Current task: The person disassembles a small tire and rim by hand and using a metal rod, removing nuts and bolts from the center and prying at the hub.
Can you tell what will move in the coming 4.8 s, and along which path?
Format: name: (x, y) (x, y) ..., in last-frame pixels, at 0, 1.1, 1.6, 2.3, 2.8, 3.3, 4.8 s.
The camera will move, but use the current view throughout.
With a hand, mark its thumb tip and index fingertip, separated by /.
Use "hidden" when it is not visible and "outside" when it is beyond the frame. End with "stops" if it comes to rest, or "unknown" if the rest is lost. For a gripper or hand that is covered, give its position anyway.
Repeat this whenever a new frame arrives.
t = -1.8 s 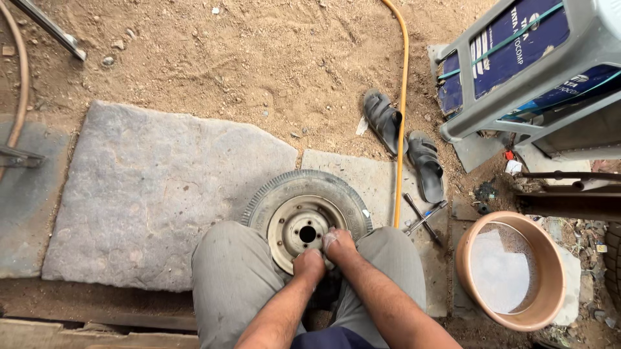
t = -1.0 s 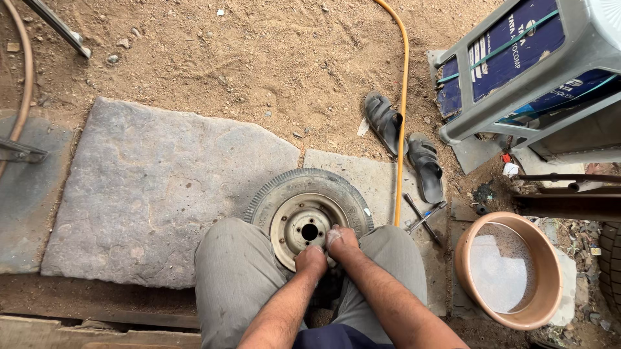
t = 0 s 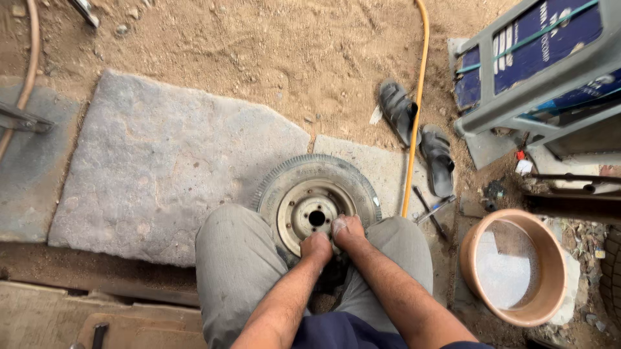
left hand: (323, 240)/(324, 241) (308, 278)/(311, 279) (307, 278)/(309, 281) (276, 230)/(290, 244) (283, 235)/(294, 245) (284, 235)/(290, 234) (260, 248)/(260, 248)
right hand: (339, 228)/(340, 225) (322, 261)/(323, 261) (317, 266)/(319, 267) (297, 254)/(300, 244) (292, 256)/(295, 247) (314, 234)/(317, 229) (327, 254)/(326, 253)

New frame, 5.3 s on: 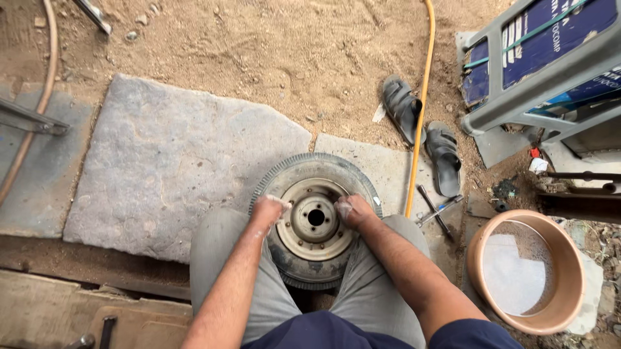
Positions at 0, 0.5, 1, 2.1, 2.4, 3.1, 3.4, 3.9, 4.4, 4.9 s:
metal cross wrench: (436, 213) (436, 213) (436, 213) (436, 213) (436, 213) (438, 220) (444, 225) (411, 179) (395, 179) (395, 179)
left hand: (283, 206)/(285, 207) (277, 201)/(282, 206) (281, 220)/(277, 219) (289, 233)/(288, 237) (288, 238)/(287, 240) (295, 232)/(295, 236) (299, 233)/(299, 236) (294, 238)/(294, 239) (273, 219)/(266, 213) (267, 213)/(263, 210)
right hand: (339, 210)/(340, 212) (340, 214)/(337, 215) (339, 214)/(338, 217) (338, 226)/(336, 227) (345, 201)/(350, 196) (421, 223)/(423, 231) (435, 226)/(434, 230) (407, 189)/(413, 191) (302, 230)/(302, 222) (284, 240)/(284, 234)

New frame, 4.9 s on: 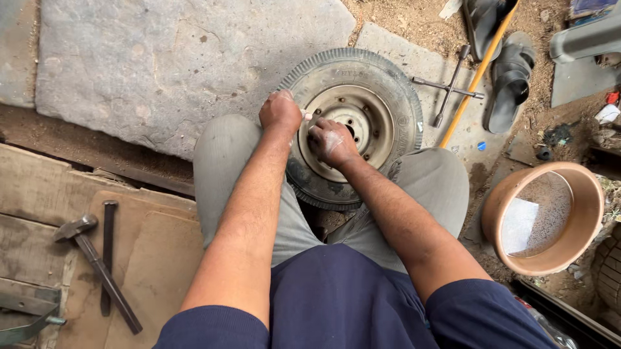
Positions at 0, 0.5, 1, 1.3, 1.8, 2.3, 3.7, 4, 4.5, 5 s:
left hand: (294, 107)/(290, 103) (290, 111)/(283, 105) (287, 108)/(284, 105) (289, 111)/(284, 105) (300, 116)/(284, 107) (295, 96)/(313, 111) (313, 107)/(300, 105) (315, 123)/(300, 119) (325, 129)/(307, 121) (319, 129)/(306, 124)
right hand: (312, 143)/(313, 136) (307, 143)/(305, 135) (305, 140)/(304, 134) (307, 143)/(311, 137) (311, 141)/(314, 140) (321, 129)/(320, 117) (312, 161)/(314, 159) stops

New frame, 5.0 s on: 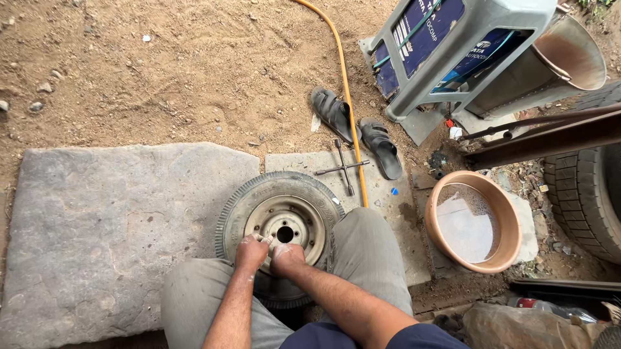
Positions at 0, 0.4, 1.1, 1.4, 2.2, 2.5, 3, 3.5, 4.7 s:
left hand: (269, 239)/(258, 240) (270, 238)/(260, 240) (271, 237)/(262, 239) (270, 236)/(257, 238) (269, 242)/(261, 238) (271, 246)/(270, 246) (278, 253)/(281, 254) (280, 248)/(281, 252) (282, 257)/(282, 259)
right hand: (276, 264)/(279, 261) (277, 258)/(280, 258) (277, 261)/(280, 260) (273, 257)/(281, 257) (277, 262)/(282, 261) (287, 258)/(291, 251) (283, 233)/(290, 235) (284, 231)/(291, 234) (292, 228)/(296, 232)

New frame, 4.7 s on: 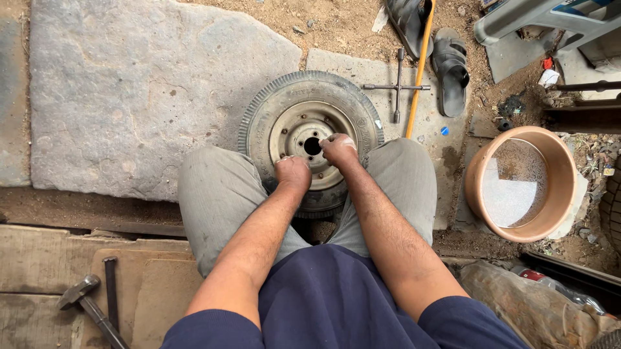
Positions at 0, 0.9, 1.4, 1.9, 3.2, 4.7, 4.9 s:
handful of rusty nuts: hidden (290, 147) (281, 115) (273, 83) hidden (283, 72) hidden
left hand: (302, 168)/(301, 170) (287, 121)/(300, 130) (284, 93)/(291, 87) (269, 70)/(277, 66) (263, 61)/(269, 62) (274, 60)/(284, 68) (276, 62)/(286, 71)
right hand: (320, 142)/(322, 146) (301, 150)/(301, 144) (343, 107)/(346, 100) (297, 104)/(303, 101) (289, 93)/(297, 89) (285, 82)/(292, 75) (297, 70)/(299, 70)

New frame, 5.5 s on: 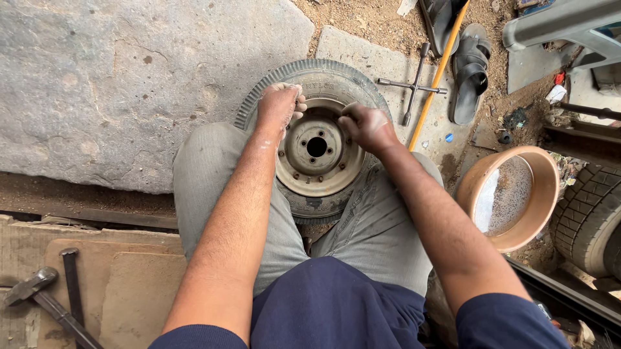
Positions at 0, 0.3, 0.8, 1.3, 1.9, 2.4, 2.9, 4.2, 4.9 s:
left hand: (298, 87)/(301, 92) (299, 86)/(304, 91) (303, 85)/(308, 88) (302, 87)/(307, 89) (300, 90)/(308, 88) (309, 94)/(312, 98) (311, 95)/(317, 94) (286, 159)/(275, 128) (281, 156)/(267, 126)
right hand: (342, 120)/(345, 114) (342, 125)/(339, 117) (349, 122)/(342, 115) (348, 123)/(343, 116) (348, 124)/(341, 114) (349, 124)/(344, 119) (350, 120)/(343, 116) (323, 197)/(327, 189) (325, 198)/(326, 194)

